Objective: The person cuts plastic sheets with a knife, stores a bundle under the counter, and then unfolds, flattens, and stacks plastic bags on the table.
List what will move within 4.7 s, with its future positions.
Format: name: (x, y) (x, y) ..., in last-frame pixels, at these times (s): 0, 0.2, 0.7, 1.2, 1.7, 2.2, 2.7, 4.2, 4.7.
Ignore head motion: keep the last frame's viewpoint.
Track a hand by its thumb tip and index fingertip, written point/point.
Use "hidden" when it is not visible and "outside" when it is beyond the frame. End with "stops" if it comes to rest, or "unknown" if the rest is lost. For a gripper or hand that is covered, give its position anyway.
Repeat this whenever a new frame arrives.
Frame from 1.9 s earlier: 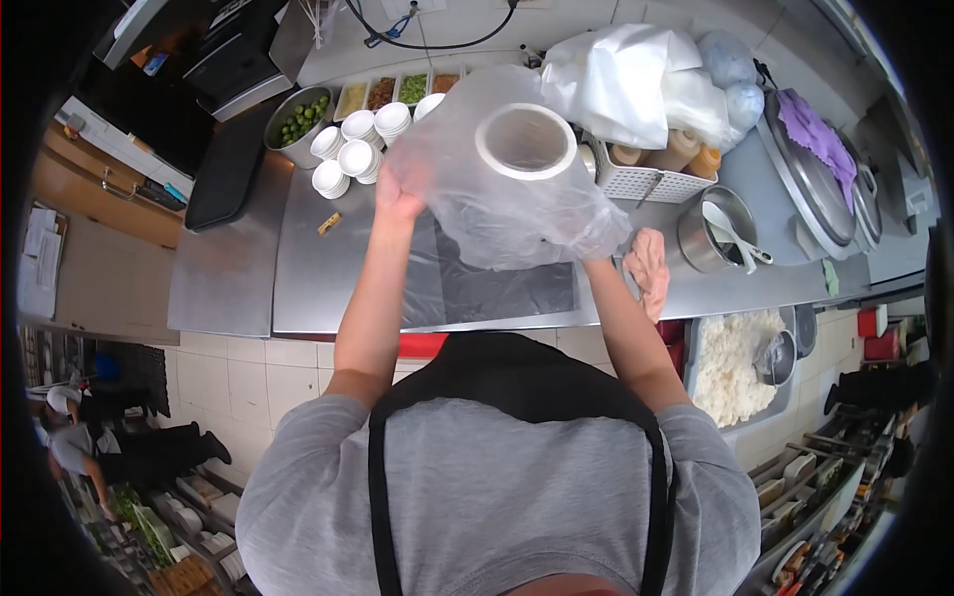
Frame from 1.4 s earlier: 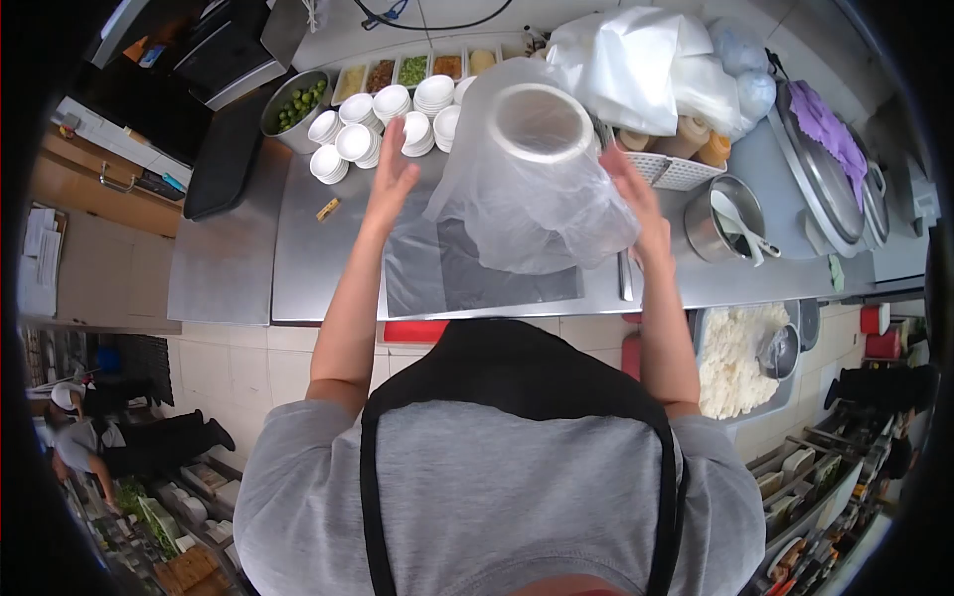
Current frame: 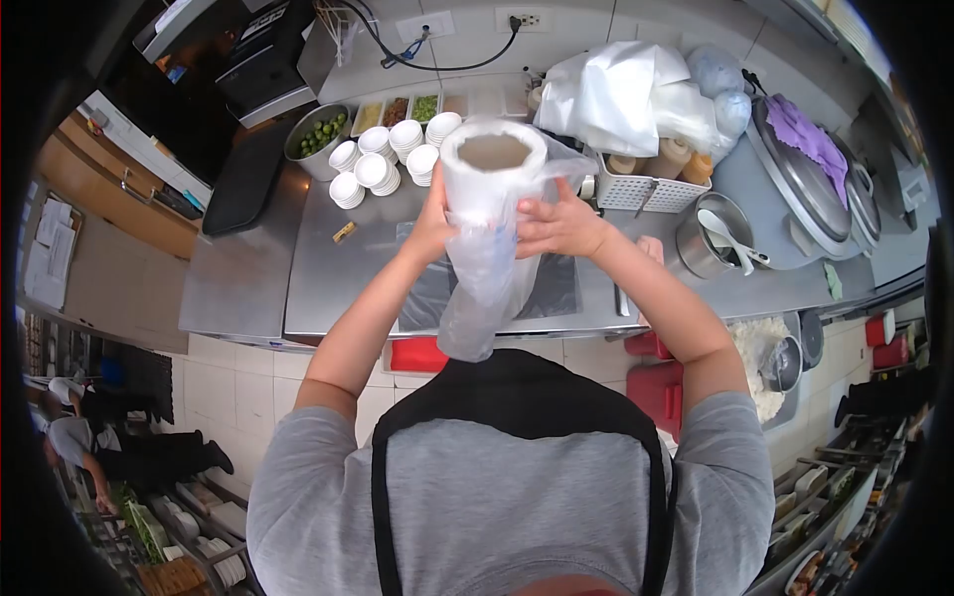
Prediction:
plastic roll in a translucent bag: (492, 216) (483, 237) (485, 238) (471, 247) (471, 250) (477, 245) (476, 246) (479, 253) (471, 255)
left hand: (490, 223)/(458, 143) (472, 263)/(446, 175) (456, 327)/(451, 254) (373, 323)/(381, 298) (419, 121)/(407, 114) (451, 156)/(461, 138) (458, 163)/(448, 151) (458, 168)/(472, 173) (462, 166)/(476, 170)
right hand: (525, 232)/(505, 243) (523, 276)/(500, 277) (538, 167)/(534, 159) (521, 88)/(512, 89) (429, 156)/(415, 125) (415, 145)/(414, 133) (443, 120)/(440, 128) (501, 184)/(513, 180) (492, 190)/(496, 164)

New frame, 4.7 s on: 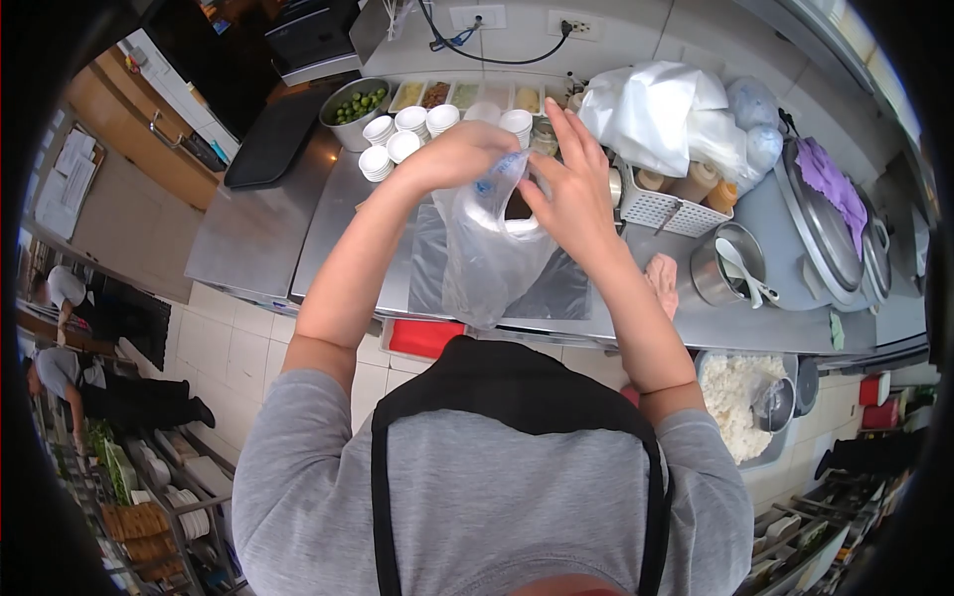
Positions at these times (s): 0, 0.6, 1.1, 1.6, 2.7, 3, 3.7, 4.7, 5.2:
plastic roll in a translucent bag: (496, 238) (502, 229) (504, 228) (497, 233) (492, 239) (494, 235) (487, 238) (509, 217) (469, 214)
left hand: (500, 151)/(514, 158) (459, 138)/(473, 140) (504, 150)/(516, 115) (498, 137)/(499, 136) (493, 141)/(482, 132) (485, 134)/(485, 129) (483, 135)/(491, 135) (522, 258)/(520, 221) (422, 172)/(416, 177)
right hand: (527, 178)/(534, 155) (557, 189)/(558, 177) (522, 123)/(514, 125) (525, 170)/(514, 149) (502, 157)/(502, 135) (509, 157)/(505, 154) (510, 150)/(515, 143) (590, 204)/(592, 191) (546, 299)/(544, 291)

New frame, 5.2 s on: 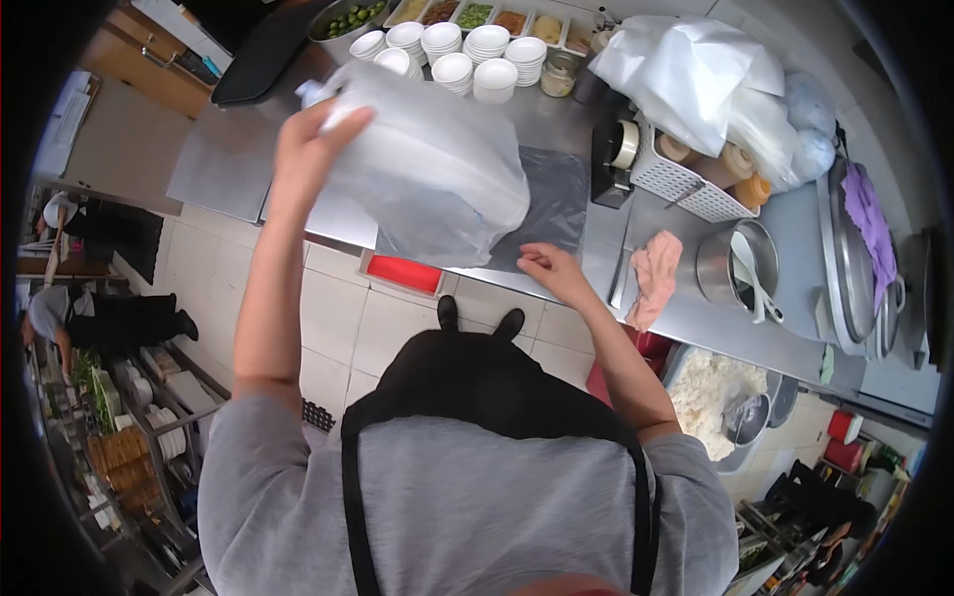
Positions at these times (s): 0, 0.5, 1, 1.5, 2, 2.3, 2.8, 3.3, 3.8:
plastic roll in a translucent bag: (425, 161) (281, 330) (339, 360) (394, 293) (383, 277) (408, 272) (420, 257) hidden hidden
left hand: (367, 107)/(366, 111) (180, 335)/(192, 329) (280, 332)/(288, 336) (302, 222)/(302, 213) (313, 229)/(316, 226) (316, 235)/(318, 227) (314, 238)/(315, 233) (310, 232)/(312, 226) (319, 222)/(316, 223)
right hand: (522, 260)/(523, 249) (388, 295)/(373, 275) (386, 353)/(391, 349) (439, 301)/(438, 293) (431, 303)/(428, 282) (442, 317)/(459, 291) (436, 280)/(460, 265) (464, 191)/(462, 182) (524, 172)/(530, 164)

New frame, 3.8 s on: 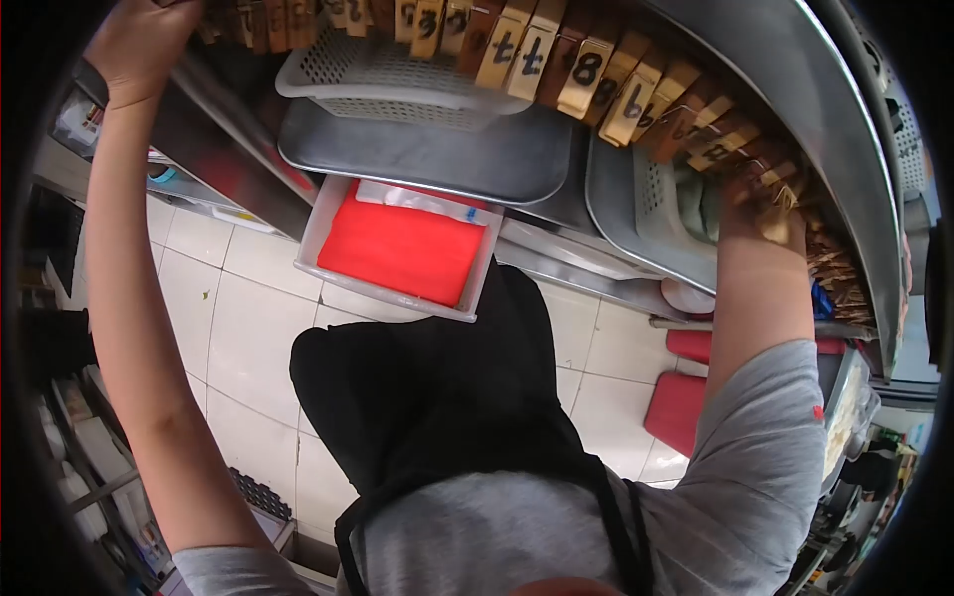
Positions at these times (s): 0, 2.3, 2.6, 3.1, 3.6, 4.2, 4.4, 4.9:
flat stack of clear cut plastic sheets: (742, 81) (742, 81) (742, 81) outside outside (227, 274) (266, 360) (334, 286)
right hand: (695, 65)/(697, 58) (542, 212)/(554, 191) (537, 398)/(494, 320) unknown

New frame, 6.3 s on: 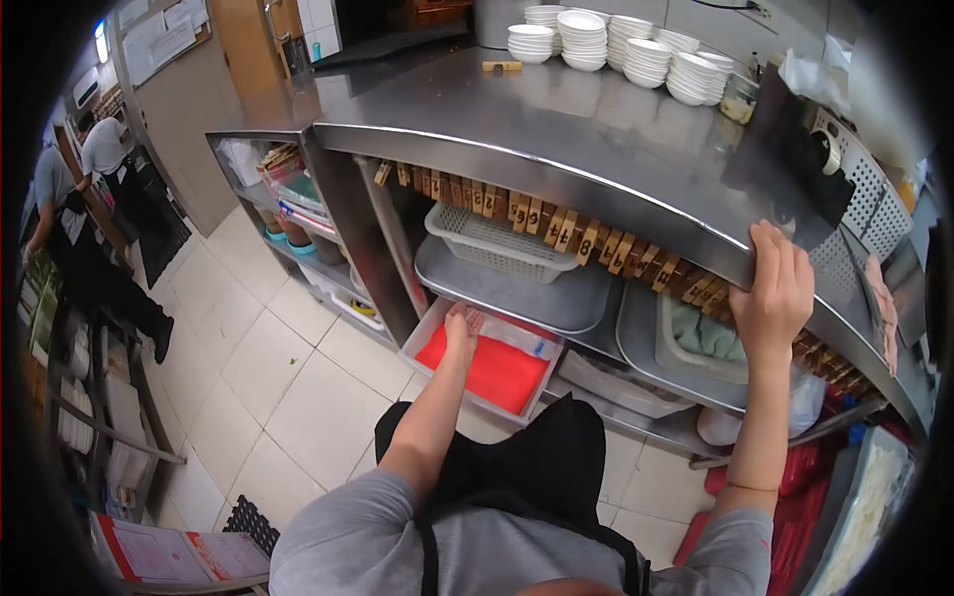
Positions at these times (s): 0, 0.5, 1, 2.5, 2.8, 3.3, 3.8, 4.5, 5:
plastic drawer with red contents: (486, 362) (486, 362) (498, 334) hidden hidden hidden hidden hidden hidden
steel knife: hidden hidden hidden (859, 273) hidden (794, 17) hidden hidden hidden
left hand: (465, 299)/(465, 293) (464, 340)/(439, 324) (455, 317)/(482, 326) (533, 278)/(514, 273) (614, 62)/(606, 72) (608, 75)/(598, 69) (606, 75)/(604, 68) (601, 89)/(598, 79) (604, 86)/(600, 76)
right hand: (759, 265)/(761, 224) (757, 253)/(756, 220) (757, 259)/(752, 218) (863, 307)/(871, 298) unknown

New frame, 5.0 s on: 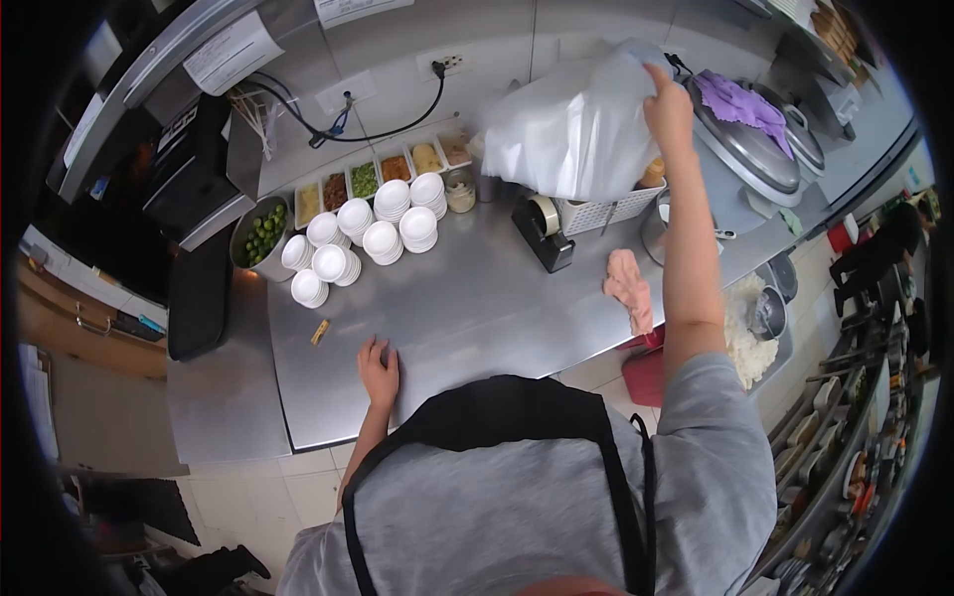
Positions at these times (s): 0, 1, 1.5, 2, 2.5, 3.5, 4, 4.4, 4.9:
stack of large white plastic bags: (574, 134) (394, 297) (431, 339) (435, 336) (442, 332) (445, 328) (453, 329) stops
folded white plastic bags: hidden hidden (579, 128) (579, 128) (579, 128) (579, 128) (580, 125) (561, 93) (433, 210)
left hand: (391, 349)/(382, 339) (307, 366)/(299, 344) (342, 366)/(331, 355) (345, 361)/(334, 349) (437, 332)/(414, 309) (399, 326)/(369, 308) (346, 377)/(320, 366) (369, 356)/(348, 337) (410, 285)/(343, 230)
right hand: (655, 98)/(645, 62) (499, 127)/(519, 115) (514, 274)/(526, 274) (531, 284)/(539, 279) (440, 325)/(445, 292) (481, 286)/(496, 254) (637, 104)/(650, 99) (601, 43)/(600, 47) (493, 69)/(473, 66)

